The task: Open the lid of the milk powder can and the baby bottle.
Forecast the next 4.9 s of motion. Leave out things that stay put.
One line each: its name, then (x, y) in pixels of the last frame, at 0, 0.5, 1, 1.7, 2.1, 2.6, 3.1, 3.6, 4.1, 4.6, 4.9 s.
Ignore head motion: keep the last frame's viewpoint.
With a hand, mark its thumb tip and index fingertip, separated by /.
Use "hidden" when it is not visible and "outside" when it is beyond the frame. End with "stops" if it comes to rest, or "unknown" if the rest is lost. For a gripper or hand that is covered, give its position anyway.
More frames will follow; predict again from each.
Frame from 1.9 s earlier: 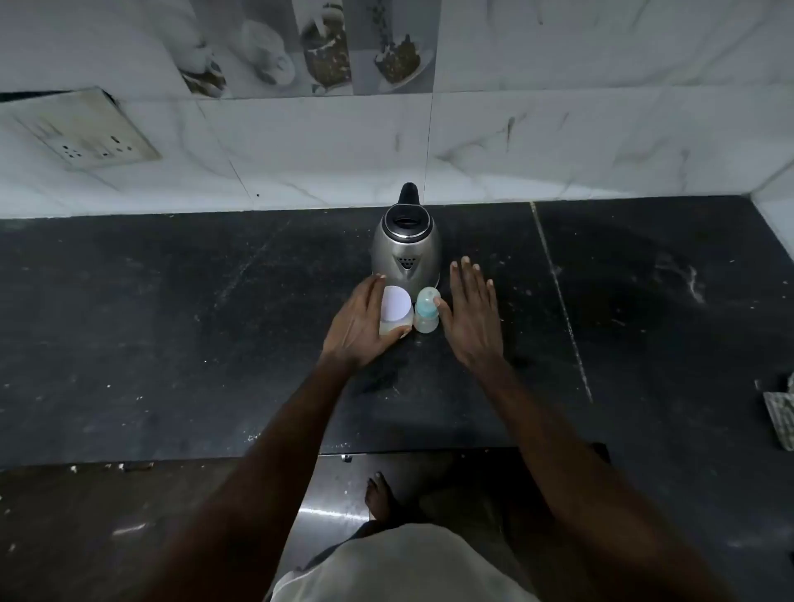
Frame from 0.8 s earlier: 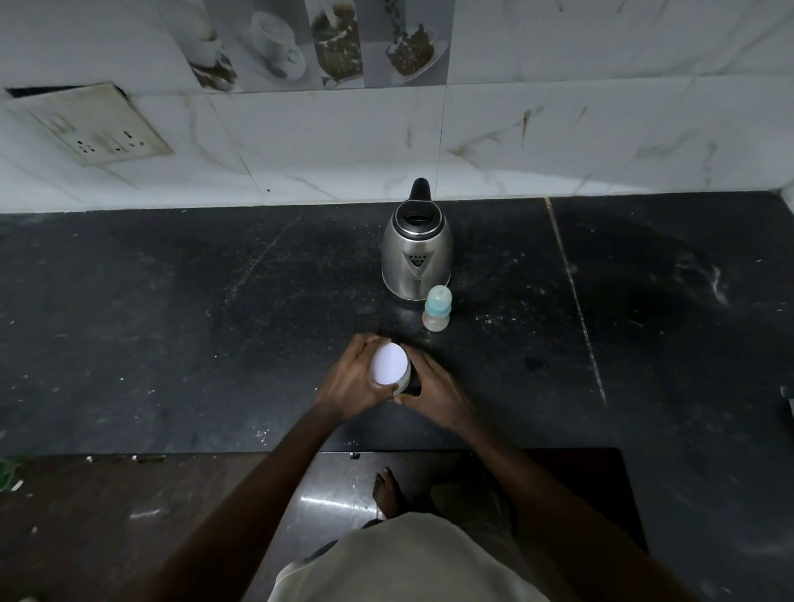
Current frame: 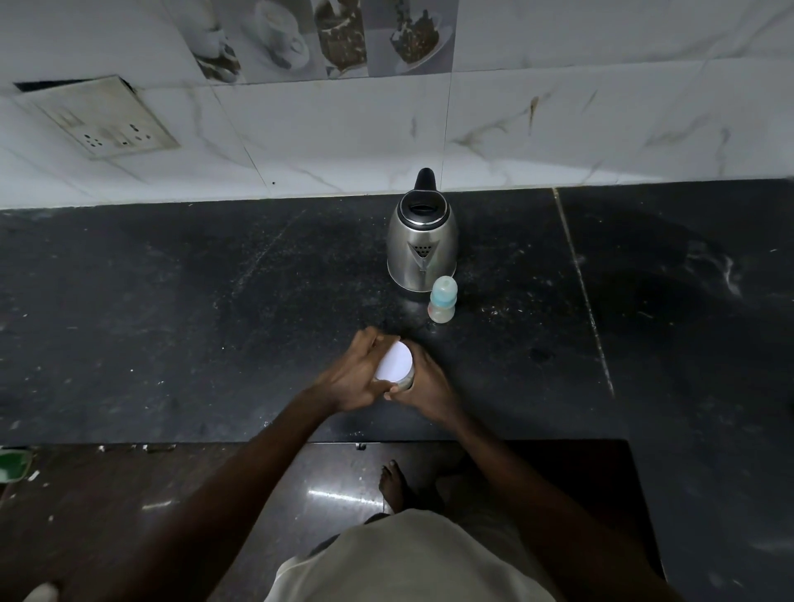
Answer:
round lavender-white jar lid: (395, 361) (395, 357) (398, 352) (350, 342) (349, 362) stops
clear baby bottle: (442, 312) (442, 312) (442, 312) (442, 312) (442, 312) (437, 318) (459, 371) (455, 373) stops
clear dome bottle cap: (444, 287) (444, 287) (444, 287) (444, 287) (444, 287) (444, 295) (460, 351) (458, 355) stops
teal bottle ring with nipple: (443, 298) (443, 298) (443, 298) (443, 298) (443, 298) (441, 306) (460, 361) stops
left hand: (393, 383)/(393, 336) (411, 372)/(400, 330) (409, 373)/(386, 336) (370, 354)/(340, 330) (360, 379)/(334, 357) (370, 369)/(357, 321) (459, 392)/(448, 340) (464, 371)/(452, 348) stops
right hand: (390, 398)/(405, 342) (388, 372)/(402, 346) (382, 387)/(406, 346) (382, 400)/(408, 346) (445, 334)/(473, 295) (439, 320)/(451, 288) (454, 363)/(464, 348) (453, 366)/(463, 346) (451, 375)/(448, 338) (458, 365)/(445, 339) (455, 373)/(447, 336)

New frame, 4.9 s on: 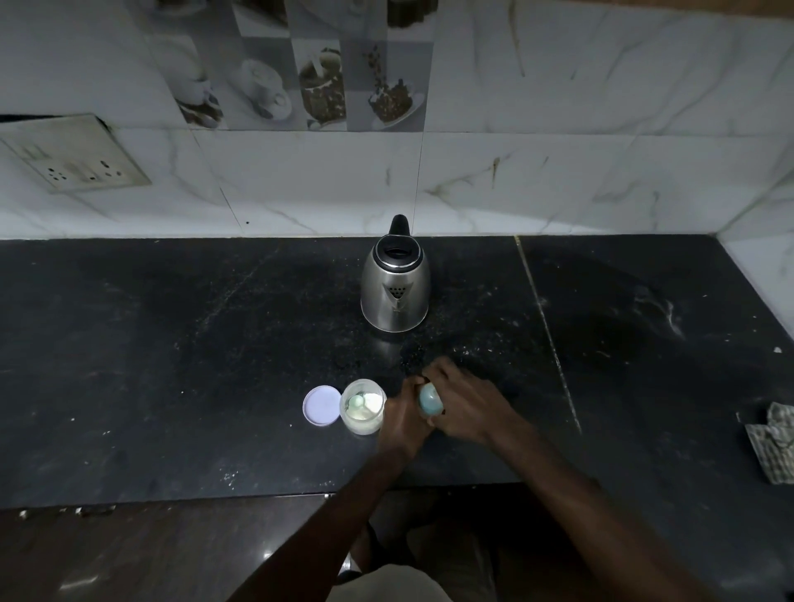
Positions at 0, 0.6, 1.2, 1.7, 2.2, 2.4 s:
clear dome bottle cap: (429, 397) (433, 401) (468, 405) hidden hidden hidden
right hand: (430, 415)/(422, 377) (437, 407)/(422, 390) (473, 414)/(469, 388) (420, 411)/(430, 387) (432, 410)/(433, 384) (428, 413)/(435, 383)

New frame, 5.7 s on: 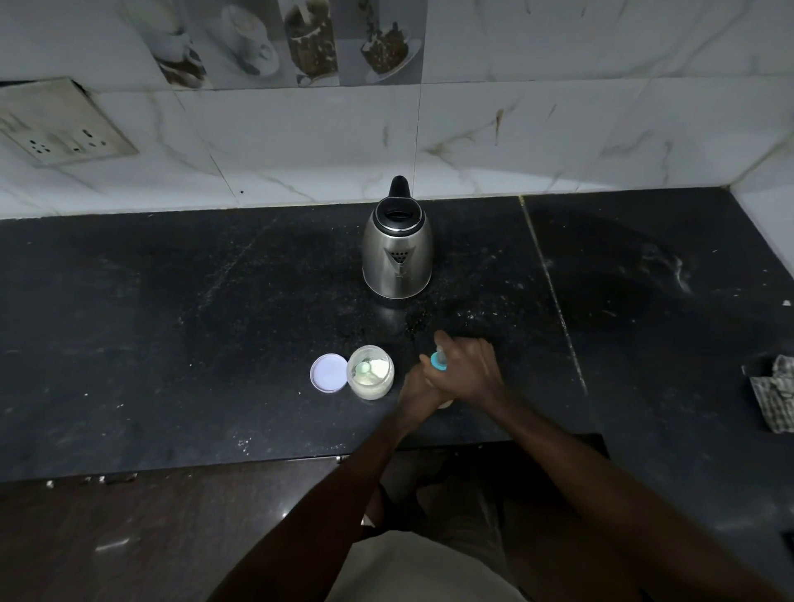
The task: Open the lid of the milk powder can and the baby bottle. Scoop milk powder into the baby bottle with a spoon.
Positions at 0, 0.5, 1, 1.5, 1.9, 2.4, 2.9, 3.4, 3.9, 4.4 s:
milk powder jar: (370, 372) (370, 372) (370, 372) (370, 372) (370, 372) (375, 378) stops
clear baby bottle: hidden (436, 382) (432, 365) stops
teal bottle ring with nipple: (439, 360) (442, 351) (444, 342) (503, 364) stops
small pale green scoop: (363, 369) (363, 369) (363, 369) (363, 369) (363, 369) hidden hidden hidden hidden (390, 373)

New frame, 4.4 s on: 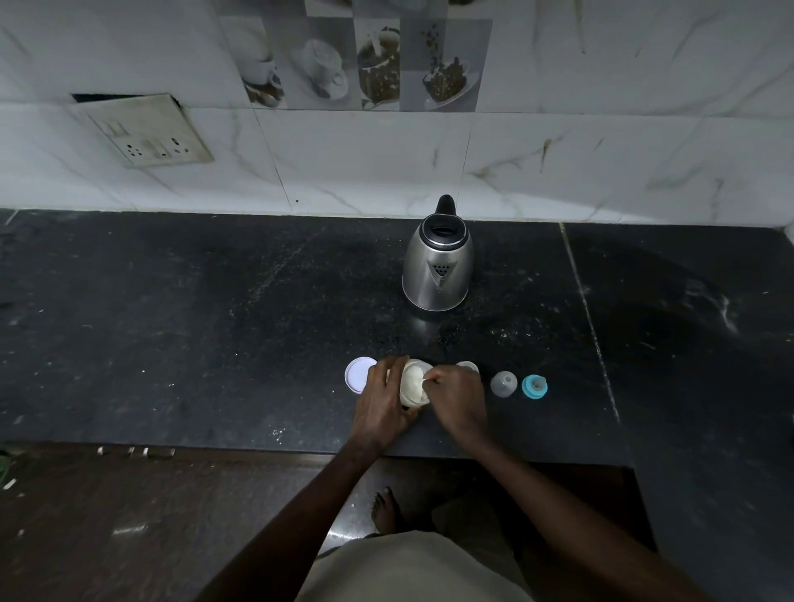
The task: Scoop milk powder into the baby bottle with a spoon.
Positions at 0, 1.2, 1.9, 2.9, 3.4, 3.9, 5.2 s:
milk powder jar: (414, 384) (405, 372) stops
small pale green scoop: (423, 380) (421, 370) (418, 361) (483, 366) (475, 376) (476, 374) (402, 356)
left hand: (426, 404)/(408, 362) (420, 392)/(389, 349) (412, 395)/(386, 349) (470, 392)/(455, 338) (473, 385)/(448, 336) (473, 388)/(450, 338) (380, 387)/(373, 335)
right hand: (433, 381)/(427, 384) (437, 378)/(433, 373) (436, 368)/(431, 365) (502, 379)/(498, 372) (506, 393)/(495, 385) (500, 398)/(493, 386) (427, 361)/(422, 341)

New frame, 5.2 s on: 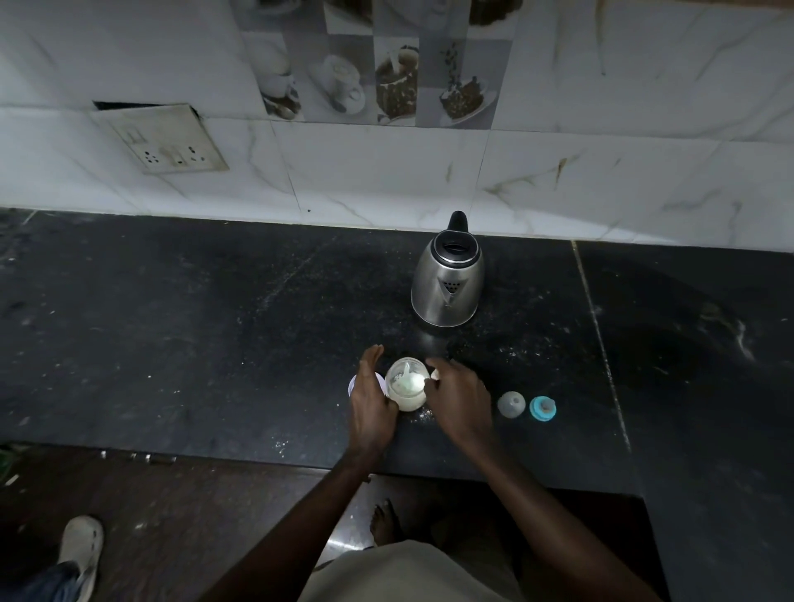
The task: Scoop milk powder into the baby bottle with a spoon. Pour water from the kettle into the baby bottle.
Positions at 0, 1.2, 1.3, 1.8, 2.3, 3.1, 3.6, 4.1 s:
steel electric kettle: (448, 276) (448, 276) (451, 277) (451, 276) (461, 285) (472, 315) stops
left hand: (386, 404)/(380, 351) (445, 232)/(444, 248) (449, 233)/(444, 248) (463, 244)/(449, 248) (473, 288)/(444, 263) (489, 343)/(459, 295) (492, 347)/(457, 298) (494, 349)/(456, 300)
right hand: (434, 380)/(429, 360) (495, 239)/(494, 257) (481, 208)/(478, 238) (442, 222)/(449, 235) (452, 247)/(457, 255) (473, 291)/(479, 285) (475, 295)/(479, 286) (476, 298)/(481, 288)

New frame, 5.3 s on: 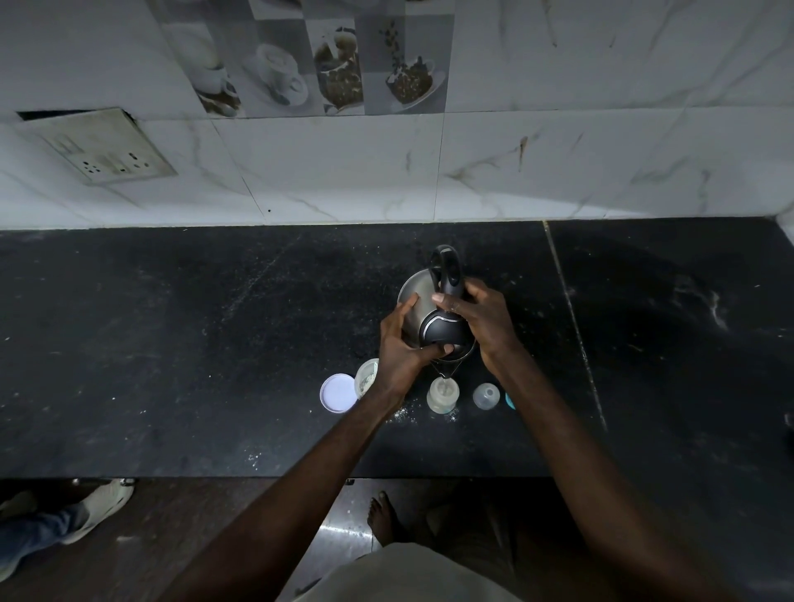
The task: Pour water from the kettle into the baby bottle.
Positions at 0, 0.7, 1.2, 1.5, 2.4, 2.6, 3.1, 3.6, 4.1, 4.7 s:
steel electric kettle: (439, 312) (438, 312) (438, 313) (437, 313) (437, 311) (436, 311) (437, 312) (437, 311) (436, 309) (437, 292)
left hand: (456, 351)/(420, 297) (454, 352)/(417, 300) (452, 353)/(418, 299) (452, 353)/(416, 302) (453, 349)/(416, 298) (452, 351)/(416, 299) (453, 352)/(418, 297) (454, 349)/(416, 296) (451, 346)/(414, 294) (446, 311)/(415, 276)
right hand: (434, 298)/(441, 284) (434, 298)/(439, 286) (433, 298)/(439, 286) (432, 299)/(438, 286) (431, 296)/(437, 283) (431, 298)/(439, 282) (432, 298)/(440, 283) (431, 297)/(438, 282) (429, 297)/(437, 281) (426, 259)/(429, 263)

